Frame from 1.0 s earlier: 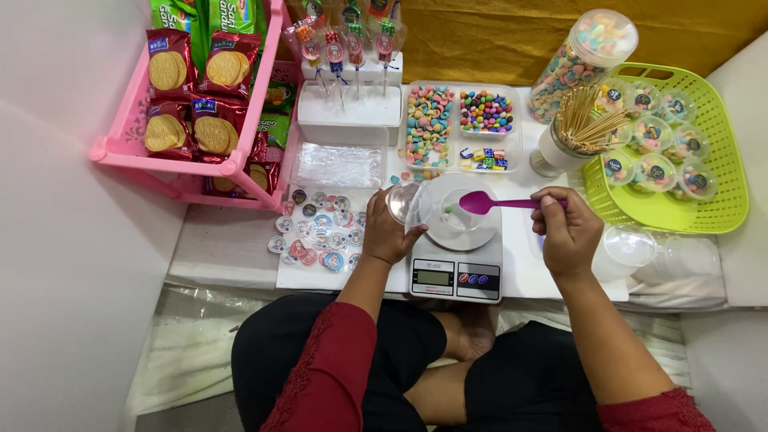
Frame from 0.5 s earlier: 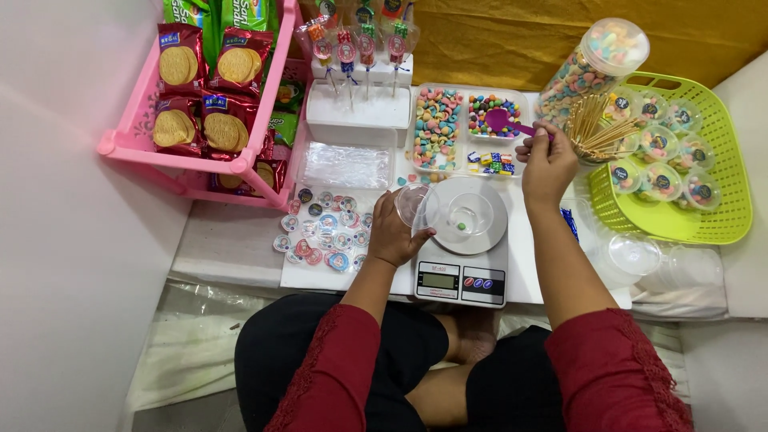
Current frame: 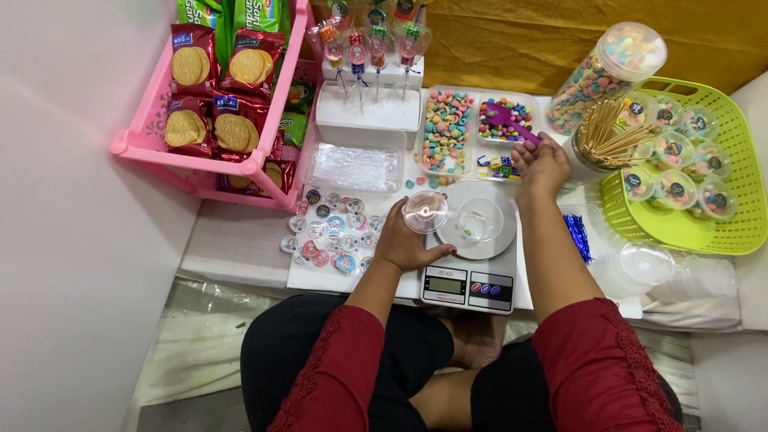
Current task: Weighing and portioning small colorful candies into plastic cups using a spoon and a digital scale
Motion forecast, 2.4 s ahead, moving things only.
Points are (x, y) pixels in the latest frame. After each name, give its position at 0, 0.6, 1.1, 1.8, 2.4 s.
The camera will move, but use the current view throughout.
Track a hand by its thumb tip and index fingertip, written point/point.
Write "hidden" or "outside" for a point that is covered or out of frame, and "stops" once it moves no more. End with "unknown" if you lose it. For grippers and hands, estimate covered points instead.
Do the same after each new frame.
purple plastic spoon: (511, 122) (524, 137) (526, 175) (535, 179) (512, 127)
small green candy: hidden (500, 124) (494, 160) hidden hidden
right hand: (548, 142)/(541, 135) (567, 162)/(560, 154) (589, 197)/(581, 190) (598, 196)/(585, 190) (548, 136)/(542, 132)

